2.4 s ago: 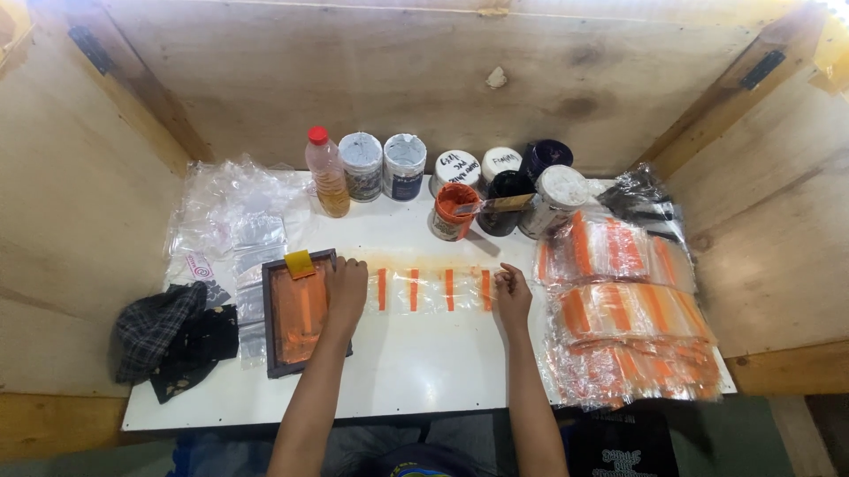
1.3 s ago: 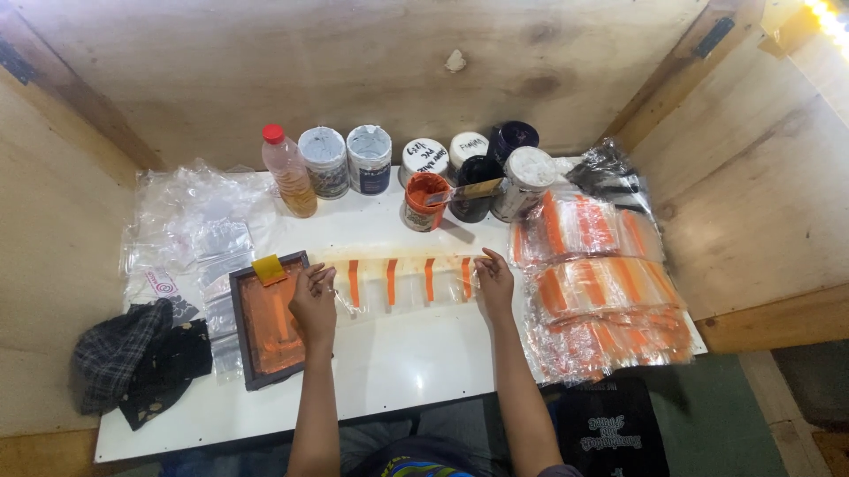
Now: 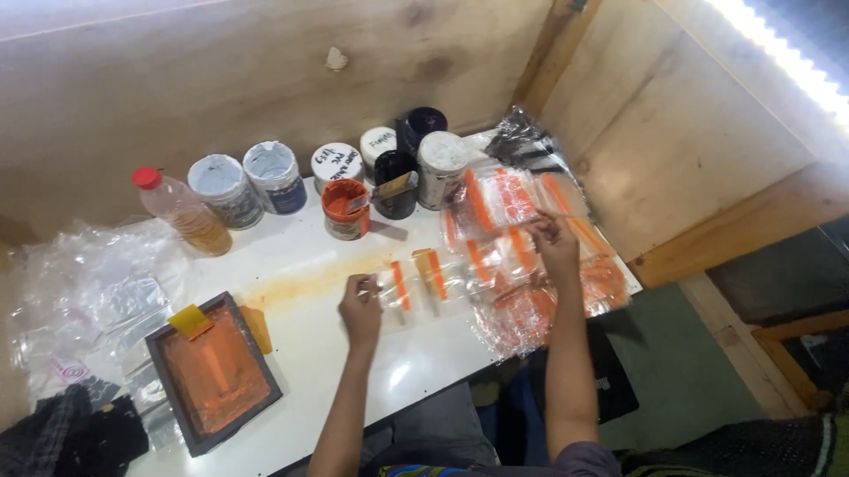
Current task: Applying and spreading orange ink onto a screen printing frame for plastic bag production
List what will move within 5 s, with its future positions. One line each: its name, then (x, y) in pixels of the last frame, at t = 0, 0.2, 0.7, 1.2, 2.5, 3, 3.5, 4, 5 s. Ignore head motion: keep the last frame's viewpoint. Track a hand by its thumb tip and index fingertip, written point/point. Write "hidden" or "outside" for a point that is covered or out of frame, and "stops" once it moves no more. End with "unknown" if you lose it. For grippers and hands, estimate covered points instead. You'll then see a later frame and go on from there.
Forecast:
orange-striped plastic bag strip: (458, 269) (502, 257) (540, 247) stops
screen printing frame: (214, 372) (214, 372) (214, 372) (214, 372) (214, 372) (214, 367) (276, 340) (382, 295) (421, 266)
left hand: (372, 280)/(372, 280) (419, 266)/(419, 267) (461, 254)/(461, 255) (470, 258)/(469, 259) (295, 355)/(287, 325) (176, 403)/(162, 398) (247, 368)/(230, 361) (356, 319)/(342, 310) (393, 292)/(378, 280)
right hand: (527, 228)/(538, 208) (571, 217)/(580, 198) (609, 203)/(617, 183) (601, 207)/(603, 188) (433, 269)/(430, 255) (437, 271)/(433, 259) (439, 271)/(436, 258) (442, 269)/(438, 256) (452, 280)/(439, 274)

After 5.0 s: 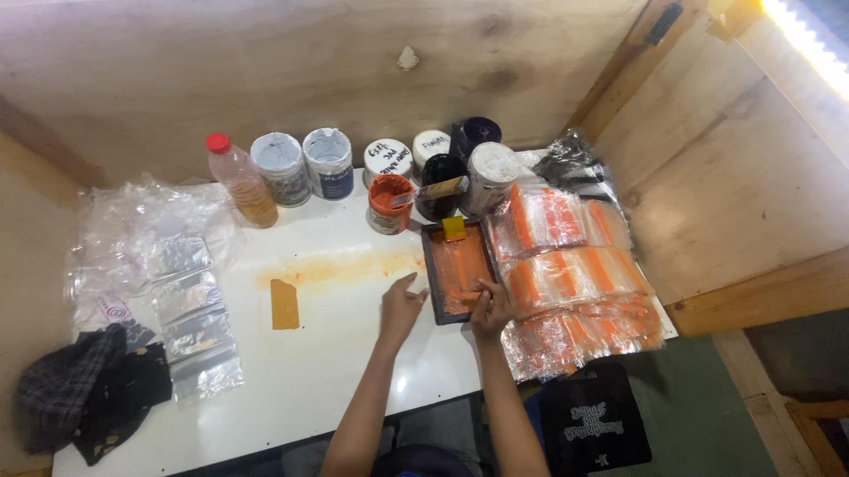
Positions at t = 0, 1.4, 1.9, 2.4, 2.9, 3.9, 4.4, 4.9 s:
clear plastic bag strip: hidden (187, 317) (202, 336) (345, 312) (346, 302) (350, 269) (353, 265) (339, 269)
clear plastic bag strip: hidden hidden hidden hidden hidden (146, 276) (124, 309) (117, 297)
left hand: (426, 290)/(413, 276) (165, 347)/(156, 352) (184, 346)/(183, 352) (351, 301)/(340, 294) (345, 302)/(333, 314) (147, 278)/(124, 267) (164, 343)/(147, 351) (299, 294)/(282, 282)
right hand: (488, 288)/(476, 279) (478, 285)/(470, 278) (470, 284)/(463, 275) (356, 305)/(360, 283) (367, 305)/(369, 279) (403, 284)/(408, 259) (405, 284)/(409, 260) (377, 296)/(383, 268)

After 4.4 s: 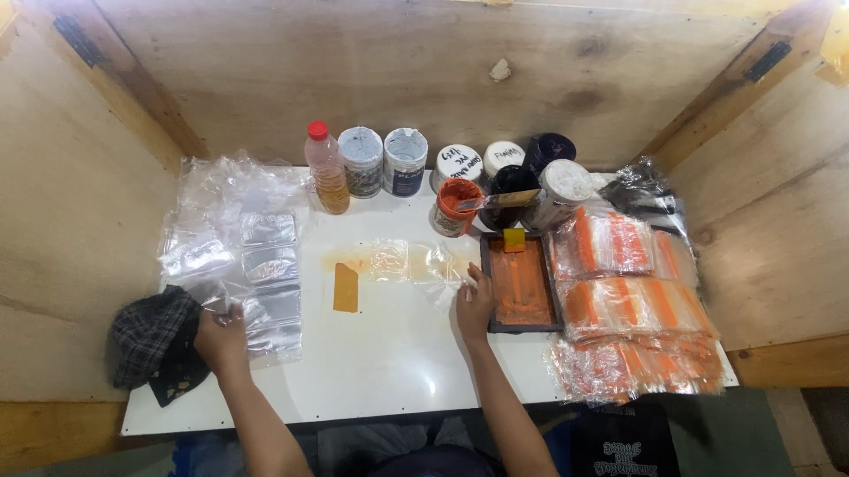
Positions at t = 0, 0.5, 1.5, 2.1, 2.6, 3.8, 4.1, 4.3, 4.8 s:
clear plastic bag strip: (417, 261) (403, 262) (399, 293) stops
left hand: (238, 306)/(222, 310) (362, 280)/(348, 267) (338, 296)/(339, 293) (329, 300)/(328, 293) (327, 308)/(320, 296) (433, 303)/(432, 291) (494, 295)/(483, 277) (498, 294)/(485, 278) (483, 299)/(470, 275)
right hand: (464, 286)/(471, 264) (434, 294)/(444, 268) (458, 278)/(480, 265) (461, 295)/(481, 262) (468, 307)/(477, 268) (525, 296)/(536, 284) (556, 303)/(571, 271) (563, 310)/(580, 278) (554, 306)/(571, 286)

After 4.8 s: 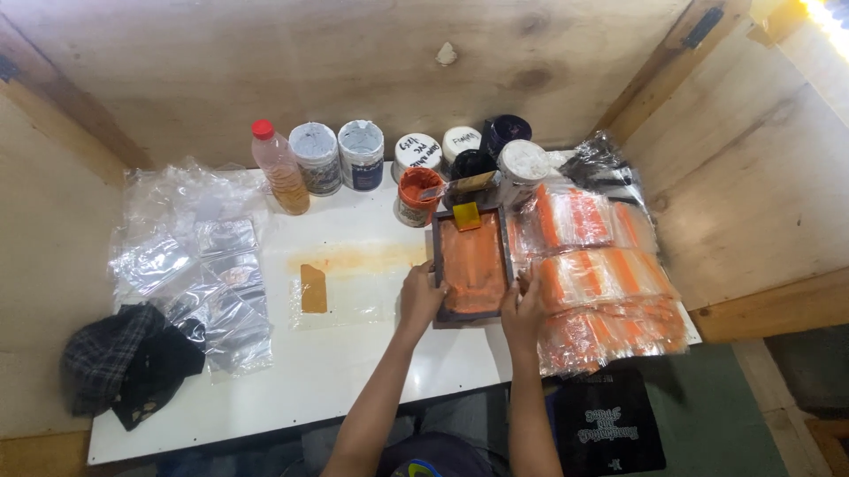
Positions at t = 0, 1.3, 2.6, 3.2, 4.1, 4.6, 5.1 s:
screen printing frame: (472, 265) (365, 301) (431, 291) stops
wooden-handled ink spatula: (458, 186) (458, 186) (458, 186) (458, 186) (459, 187) (441, 179) (437, 169)
left hand: (446, 286)/(432, 264) (342, 326)/(323, 307) (408, 313)/(392, 290) (407, 313)/(394, 283) (391, 317)/(401, 298) (392, 311)/(401, 298) (396, 311)/(401, 297)
right hand: (517, 285)/(531, 265) (455, 300)/(449, 271) (483, 286)/(483, 257) (483, 286)/(481, 258) (471, 185)/(485, 170) (430, 173)/(446, 170) (433, 159)/(449, 156)

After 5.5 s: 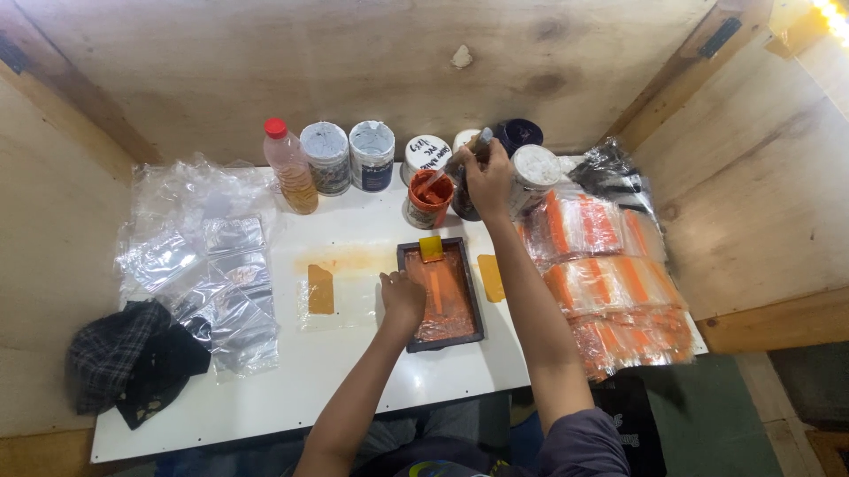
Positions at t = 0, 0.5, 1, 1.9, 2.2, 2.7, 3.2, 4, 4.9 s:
wooden-handled ink spatula: (456, 160) (479, 166) (498, 195) (506, 209) (504, 211) (506, 213) (528, 246) (504, 274) (518, 275)
right hand: (461, 146)/(474, 145) (507, 156)/(514, 149) (534, 208)/(537, 198) (550, 239)/(558, 228) (549, 243)/(554, 237) (557, 247)/(558, 243) (590, 276)/(590, 270) (549, 285)/(553, 276) (565, 291)/(574, 281)

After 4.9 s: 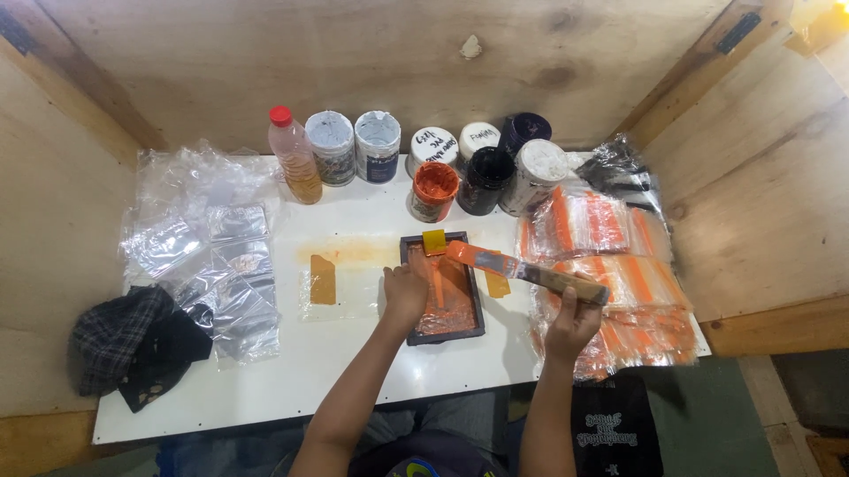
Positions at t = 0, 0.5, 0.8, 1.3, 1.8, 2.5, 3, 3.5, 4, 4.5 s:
wooden-handled ink spatula: (523, 270) (542, 267) (539, 266) (504, 271) (521, 268) (542, 265) (507, 273) (521, 267) (549, 259) (526, 265)
right hand: (571, 289)/(580, 279) (605, 291)/(616, 282) (602, 289)/(607, 280) (541, 281)/(545, 275) (564, 285)/(574, 276) (601, 288)/(608, 279) (545, 283)/(550, 277) (556, 283)/(560, 276) (606, 283)/(616, 273) (576, 281)/(584, 273)

